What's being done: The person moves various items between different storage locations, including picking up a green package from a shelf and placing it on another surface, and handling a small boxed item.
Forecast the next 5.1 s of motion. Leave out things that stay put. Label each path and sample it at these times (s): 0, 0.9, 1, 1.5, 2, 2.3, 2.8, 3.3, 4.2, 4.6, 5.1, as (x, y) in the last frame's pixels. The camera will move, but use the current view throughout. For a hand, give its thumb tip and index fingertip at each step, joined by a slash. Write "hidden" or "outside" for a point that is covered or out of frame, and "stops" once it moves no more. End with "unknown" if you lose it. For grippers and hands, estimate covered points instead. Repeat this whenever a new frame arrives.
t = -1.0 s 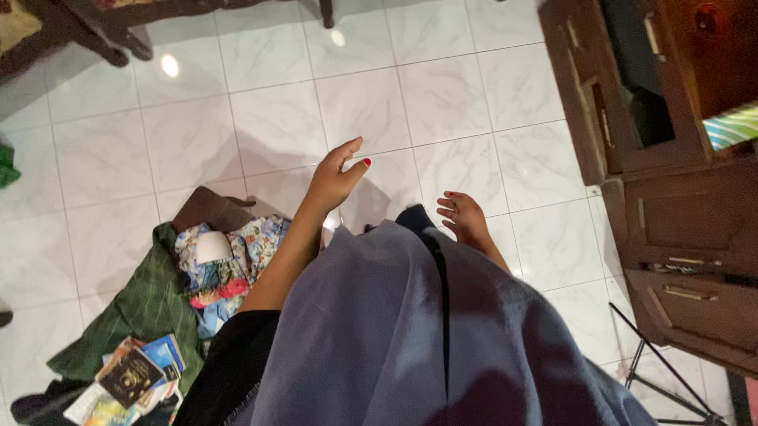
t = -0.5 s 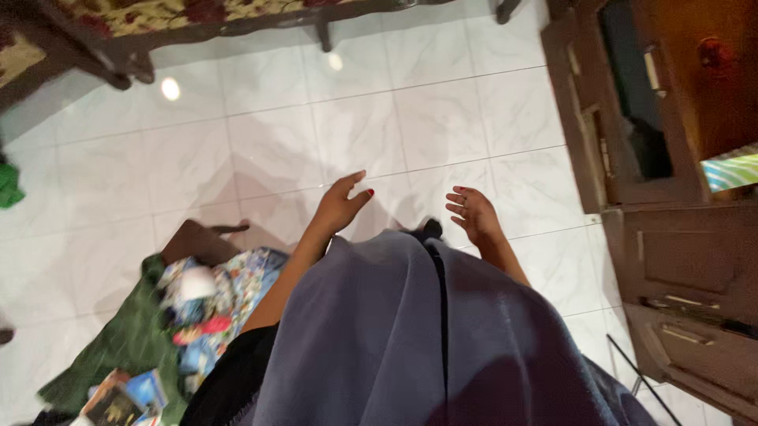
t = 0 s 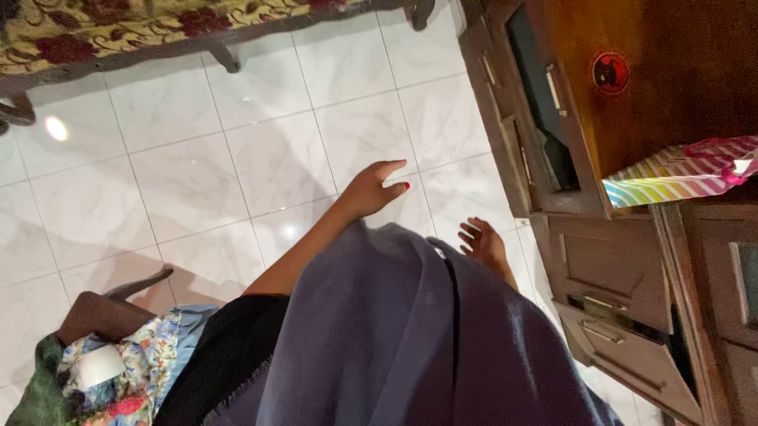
left hand: (405, 188)/(404, 163) outside outside outside outside outside outside outside outside outside outside
right hand: (475, 220)/(471, 217) (399, 7)/(397, 16) outside/(392, 6) outside/(423, 6) outside/(477, 3) (528, 5)/(519, 19) outside outside outside outside outside

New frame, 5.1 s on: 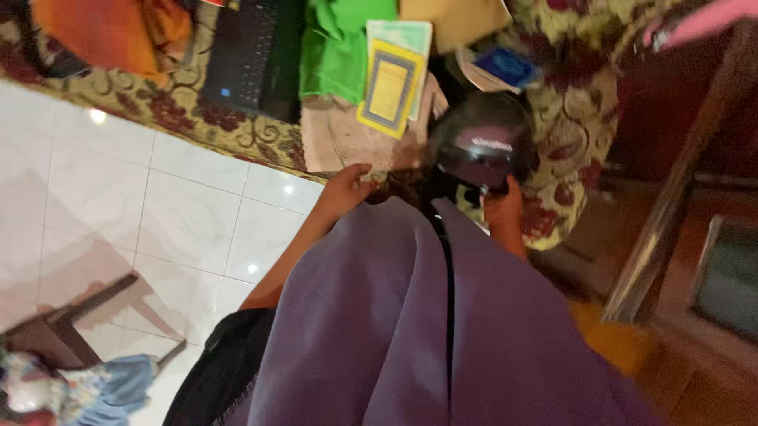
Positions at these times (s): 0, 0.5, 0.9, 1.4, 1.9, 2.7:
black motorcycle helmet: (483, 142) (459, 197) (455, 299) outside outside outside
left hand: (372, 186)/(367, 169) (420, 186)/(422, 171) (450, 283)/(454, 269) (485, 413)/(490, 406) outside outside
right hand: (509, 171)/(501, 168) (509, 214)/(504, 215) (474, 337)/(473, 333) outside outside outside

